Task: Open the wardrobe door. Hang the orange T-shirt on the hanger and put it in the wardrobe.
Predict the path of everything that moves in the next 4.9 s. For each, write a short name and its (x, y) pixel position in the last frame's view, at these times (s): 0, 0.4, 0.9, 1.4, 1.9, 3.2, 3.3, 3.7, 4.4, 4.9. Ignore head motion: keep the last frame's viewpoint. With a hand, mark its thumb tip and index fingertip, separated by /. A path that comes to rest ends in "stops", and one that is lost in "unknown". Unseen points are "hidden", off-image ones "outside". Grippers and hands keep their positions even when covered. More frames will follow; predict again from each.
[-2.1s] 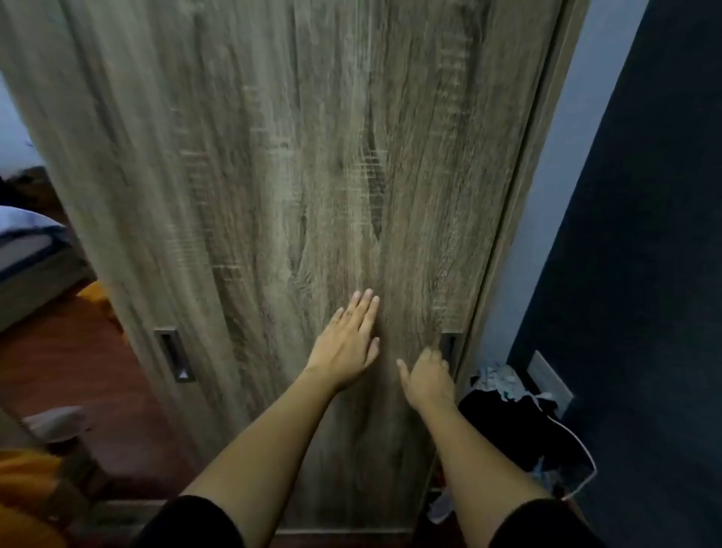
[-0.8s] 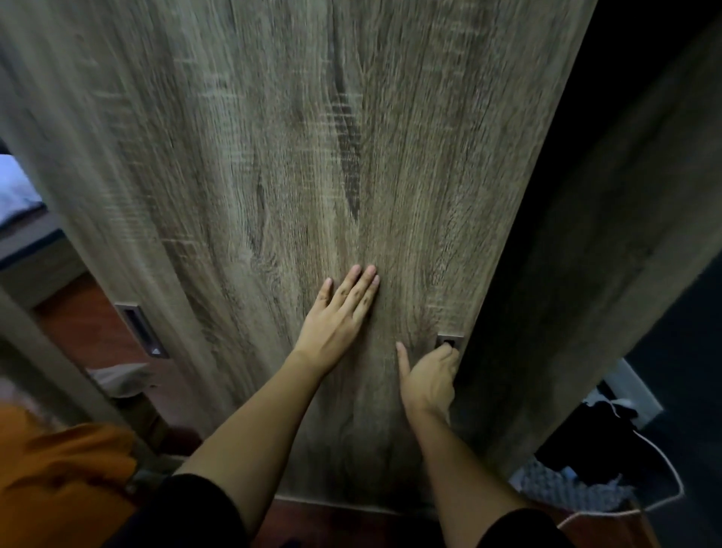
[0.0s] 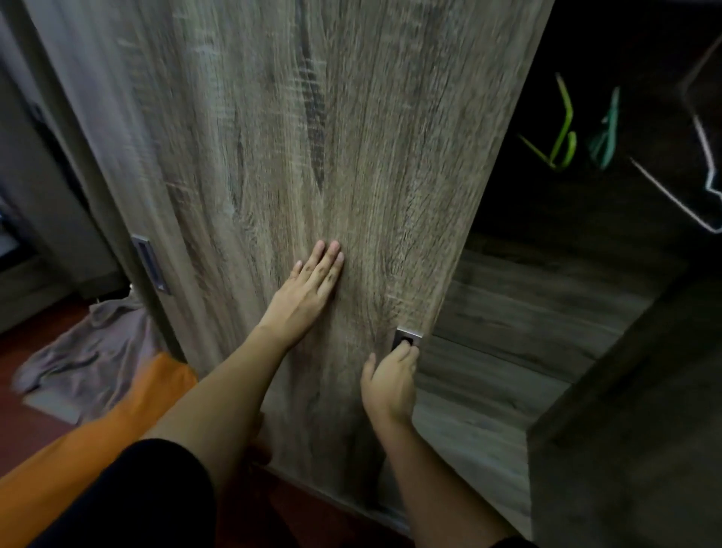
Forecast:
wooden sliding wardrobe door: (271, 198) (259, 196) (258, 222) stops
orange T-shirt: (85, 452) (85, 452) (85, 452) (85, 452) outside outside outside outside outside outside
left hand: (317, 285)/(332, 249) (303, 279)/(321, 245) (260, 311)/(263, 265) outside outside outside outside outside outside outside
right hand: (370, 355)/(395, 344) (357, 364)/(383, 346) (309, 372)/(332, 336) (120, 402)/(125, 367) (136, 385)/(160, 371) (115, 406)/(103, 398) (99, 411)/(81, 408) (130, 421)/(121, 398) (101, 430)/(84, 423) (91, 392)/(86, 398)

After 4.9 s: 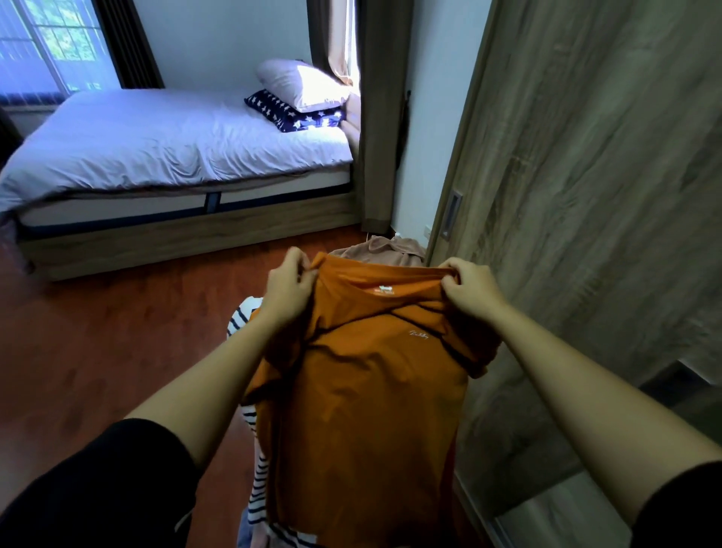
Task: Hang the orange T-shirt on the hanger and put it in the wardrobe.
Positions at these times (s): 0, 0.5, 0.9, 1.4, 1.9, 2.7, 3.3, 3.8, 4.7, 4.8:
orange T-shirt: (361, 395) (427, 417) outside hidden hidden outside outside outside hidden hidden
left hand: (315, 270)/(311, 269) (401, 208)/(406, 230) outside outside outside outside outside outside outside outside
right hand: (444, 275)/(437, 277) (617, 250)/(567, 250) outside unknown

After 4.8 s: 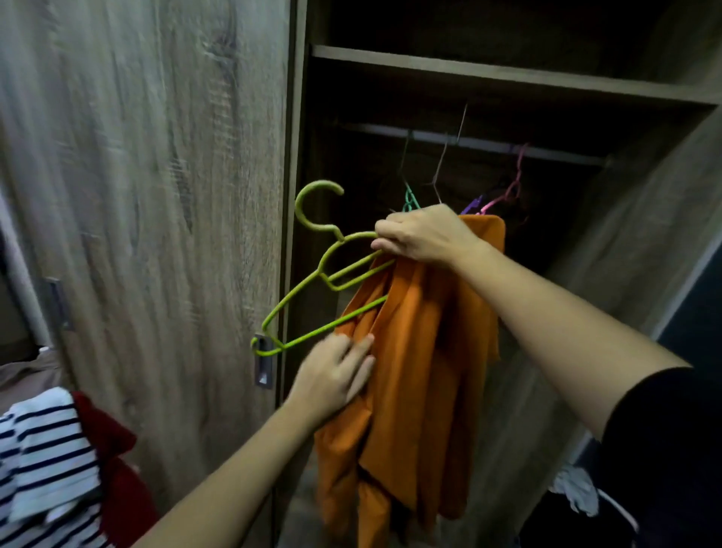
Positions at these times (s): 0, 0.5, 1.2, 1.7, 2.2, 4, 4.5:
orange T-shirt: (412, 379) (433, 387) (400, 402) (348, 395) (359, 380) (287, 338) (318, 295)
lime-green plastic hanger: (344, 271) (374, 265) (410, 278) (364, 263) (394, 244) (324, 223) (346, 178)
green plastic hanger: (410, 198) (410, 198) (410, 198) (410, 198) (410, 198) (378, 188) (399, 183)
left hand: (367, 353)/(363, 332) (377, 351)/(363, 336) (322, 298)/(323, 301) (314, 266)/(319, 254) (317, 257)/(319, 240) (274, 272)/(284, 277) (330, 213)/(335, 222)
right hand: (374, 241)/(388, 240) (409, 233)/(422, 234) (437, 268)/(449, 269) (454, 286)/(455, 293) (449, 258)/(447, 271) (358, 197)/(384, 184) (389, 209)/(400, 193)

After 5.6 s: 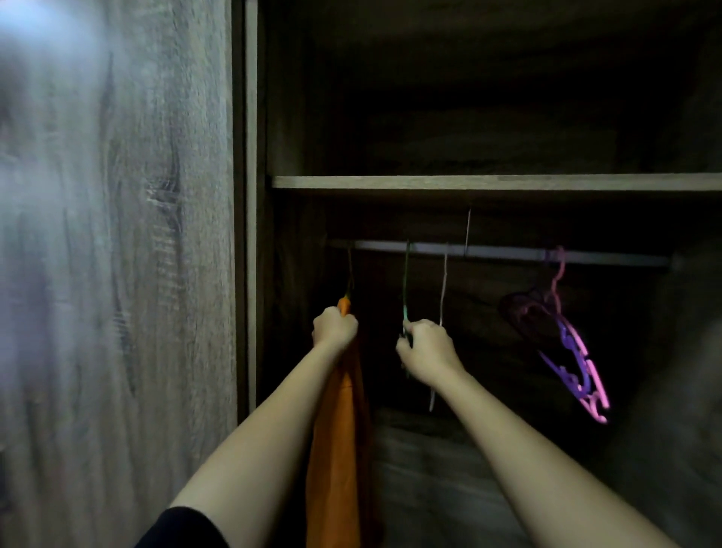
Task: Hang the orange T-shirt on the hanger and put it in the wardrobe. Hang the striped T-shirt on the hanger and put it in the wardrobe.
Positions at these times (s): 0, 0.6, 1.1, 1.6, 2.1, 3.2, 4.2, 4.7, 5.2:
orange T-shirt: (338, 446) (323, 436) (323, 436) (323, 436) (323, 436) (323, 436) (323, 436) hidden hidden
green plastic hanger: (406, 314) (416, 295) hidden hidden hidden hidden hidden hidden hidden
left hand: (347, 320)/(351, 325) (297, 361)/(287, 331) outside outside outside outside outside outside unknown
right hand: (399, 335)/(402, 317) (394, 331)/(402, 309) (37, 547)/(53, 504) outside outside outside outside outside outside

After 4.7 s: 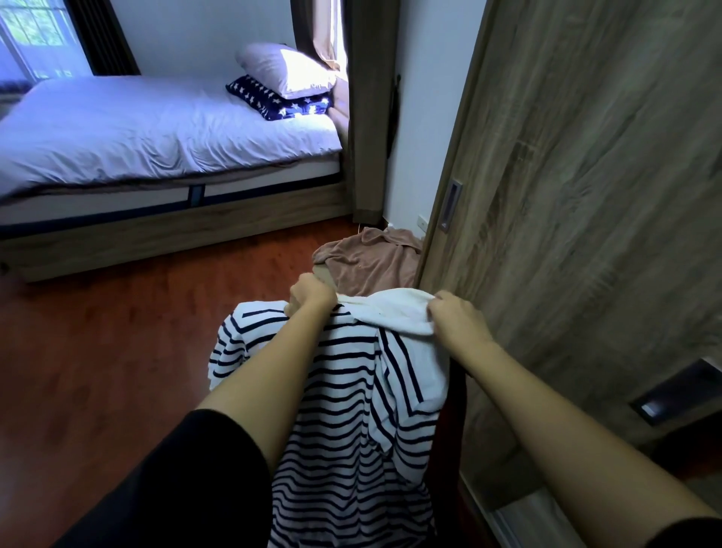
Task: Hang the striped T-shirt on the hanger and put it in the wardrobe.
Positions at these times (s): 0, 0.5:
left hand: (322, 281)/(320, 278) (294, 352)/(272, 352)
right hand: (443, 309)/(436, 303) (437, 282)/(431, 274)

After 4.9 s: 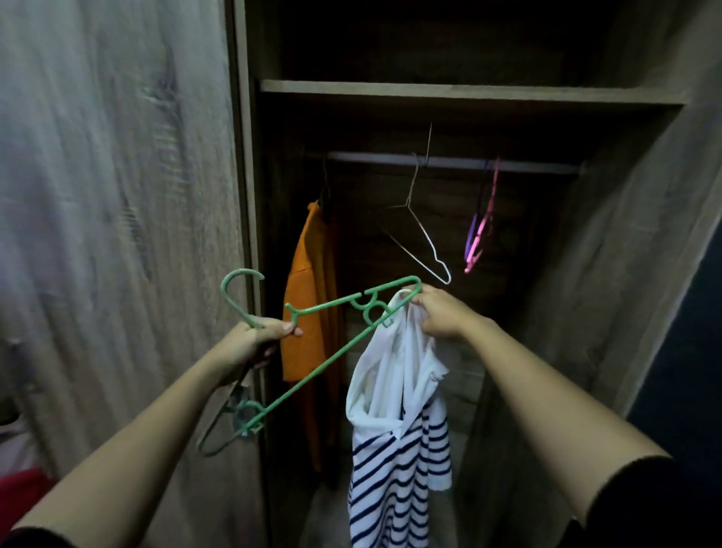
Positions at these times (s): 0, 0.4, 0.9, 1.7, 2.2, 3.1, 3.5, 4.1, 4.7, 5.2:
green plastic hanger: (305, 345) (275, 381) (314, 350) (387, 289) (380, 293) (374, 300) (370, 295) (383, 290) (372, 288) (373, 282)
striped white and navy T-shirt: (397, 435) (393, 437) (389, 447) (437, 425) (366, 431) (356, 436) (350, 434) (368, 439) (356, 434) (372, 442)
left hand: (295, 324)/(302, 333) (284, 353)/(288, 363) (330, 309)/(332, 326) (307, 405)/(299, 407) (296, 312)/(293, 309) (314, 263)/(307, 267) (312, 292)/(294, 287) (305, 295)/(289, 287) (270, 300)/(264, 307) (274, 288)/(266, 268)
right hand: (425, 319)/(404, 304) (428, 316)/(395, 286) (373, 286)/(381, 276) (459, 258)/(478, 255) (445, 284)/(461, 287) (436, 292)/(450, 304) (454, 284)/(451, 289) (413, 264)/(415, 273) (453, 281)/(443, 274) (448, 267)/(444, 267)

